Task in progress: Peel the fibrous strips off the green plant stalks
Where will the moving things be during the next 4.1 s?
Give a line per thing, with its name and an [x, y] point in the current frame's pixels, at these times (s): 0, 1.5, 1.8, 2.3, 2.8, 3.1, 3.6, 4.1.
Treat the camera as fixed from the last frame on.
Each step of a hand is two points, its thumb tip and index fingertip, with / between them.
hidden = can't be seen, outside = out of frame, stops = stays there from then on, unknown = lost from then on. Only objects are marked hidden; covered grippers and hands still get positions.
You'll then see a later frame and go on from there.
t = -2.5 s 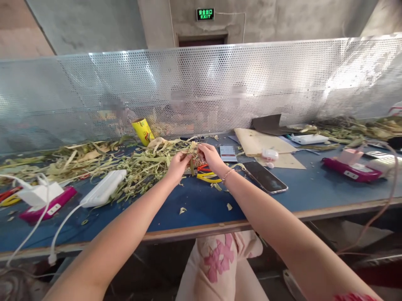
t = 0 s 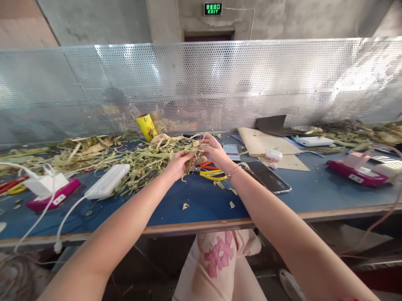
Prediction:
short green plant stalk with frayed strips: [195, 156] [193, 154] [193, 154] [183, 151] [178, 150] [169, 148] [171, 148] [182, 152]
scissors with red and yellow handles: [202, 170] [202, 170] [202, 170] [201, 170] [201, 165] [203, 158] [208, 142] [210, 142]
left hand: [197, 154]/[192, 155] [196, 153]/[191, 153] [194, 156]/[191, 155] [186, 150]/[184, 150] [181, 153]/[179, 147] [170, 147]/[170, 143] [170, 147]/[168, 144] [184, 150]/[180, 151]
right hand: [200, 147]/[202, 136] [197, 156]/[197, 159] [199, 154]/[200, 160] [209, 173]/[208, 172] [208, 169]/[206, 165] [206, 162]/[209, 159] [207, 151]/[212, 147] [198, 149]/[205, 143]

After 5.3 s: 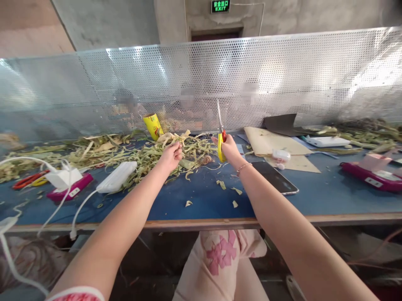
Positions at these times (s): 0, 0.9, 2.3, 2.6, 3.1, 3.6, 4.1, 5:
scissors with red and yellow handles: [221, 132] [203, 148] [204, 146] [205, 145] [205, 144] [206, 144] [207, 143] [205, 150]
right hand: [211, 140]/[221, 141] [201, 156]/[208, 155] [211, 154]/[210, 156] [207, 153]/[210, 147] [206, 152]/[211, 147] [209, 151]/[212, 147] [214, 150]/[214, 148] [203, 155]/[209, 156]

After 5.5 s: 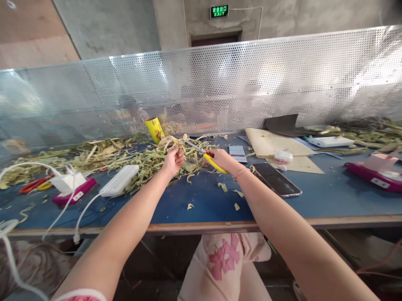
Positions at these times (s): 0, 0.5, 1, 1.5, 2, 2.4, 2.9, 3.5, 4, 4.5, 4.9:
scissors with red and yellow handles: [205, 153] [206, 152] [208, 152] [204, 150] [205, 150] [207, 149] [208, 149] [207, 149] [207, 149] [200, 158] [197, 157]
left hand: [180, 146]/[176, 151] [181, 144]/[176, 151] [180, 145]/[176, 150] [180, 147]/[176, 149] [185, 148]/[181, 150] [189, 150]/[184, 151] [187, 150]/[184, 152] [187, 150]/[183, 153] [187, 150]/[183, 152] [180, 145]/[177, 146] [183, 149]/[179, 147]
right hand: [203, 158]/[209, 162] [209, 160]/[212, 162] [211, 157]/[214, 159] [208, 157]/[211, 152] [208, 156]/[213, 151] [212, 156]/[214, 153] [211, 155]/[216, 150] [211, 156]/[215, 151] [212, 156]/[213, 151] [197, 165]/[208, 164] [193, 165]/[206, 167]

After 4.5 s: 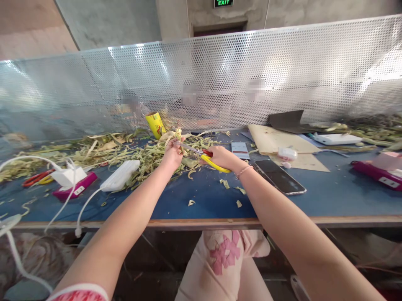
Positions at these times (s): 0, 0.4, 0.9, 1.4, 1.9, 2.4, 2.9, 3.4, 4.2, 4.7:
short green plant stalk with frayed strips: [178, 140] [181, 141] [185, 142] [185, 141] [177, 145] [176, 140] [178, 140] [179, 141] [185, 146] [186, 146]
scissors with red and yellow handles: [202, 154] [199, 152] [199, 151] [200, 155] [206, 146] [202, 150] [203, 150] [203, 147] stops
left hand: [181, 140]/[177, 141] [184, 144]/[180, 143] [187, 147]/[183, 142] [187, 147]/[183, 142] [175, 141]/[176, 143] [176, 138]/[177, 138] [179, 137]/[181, 136] [178, 138]/[181, 139] [186, 140]/[188, 143] [185, 141]/[188, 143]
right hand: [199, 161]/[209, 161] [194, 161]/[207, 163] [193, 159]/[208, 162] [198, 164]/[212, 163] [201, 153]/[211, 153] [198, 157]/[207, 154] [198, 156]/[208, 154] [199, 154]/[209, 151] [203, 151]/[209, 146] [205, 151]/[210, 146]

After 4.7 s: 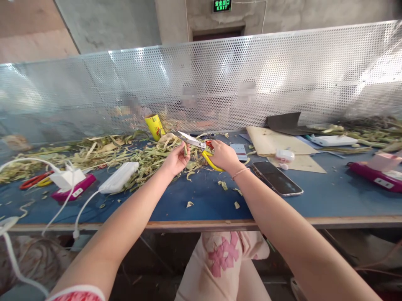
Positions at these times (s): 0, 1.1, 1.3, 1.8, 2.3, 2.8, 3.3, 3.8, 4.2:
short green plant stalk with frayed strips: [185, 148] [185, 148] [185, 149] [188, 148] [180, 147] [194, 151] stops
scissors with red and yellow handles: [203, 146] [204, 144] [204, 144] [209, 144] [207, 147] [210, 140] [210, 139] [211, 141] [208, 143]
left hand: [184, 143]/[187, 144] [183, 142]/[187, 144] [184, 142]/[188, 144] [188, 143]/[188, 145] [181, 143]/[176, 144] [200, 158]/[194, 148] [201, 160]/[198, 149] [197, 153]/[196, 156] [197, 153]/[196, 157]
right hand: [203, 153]/[209, 147] [202, 152]/[210, 146] [205, 153]/[211, 147] [211, 150]/[214, 152] [204, 153]/[210, 149] [204, 147]/[212, 149] [204, 148]/[208, 147] [202, 150]/[201, 146] [201, 153]/[199, 148]

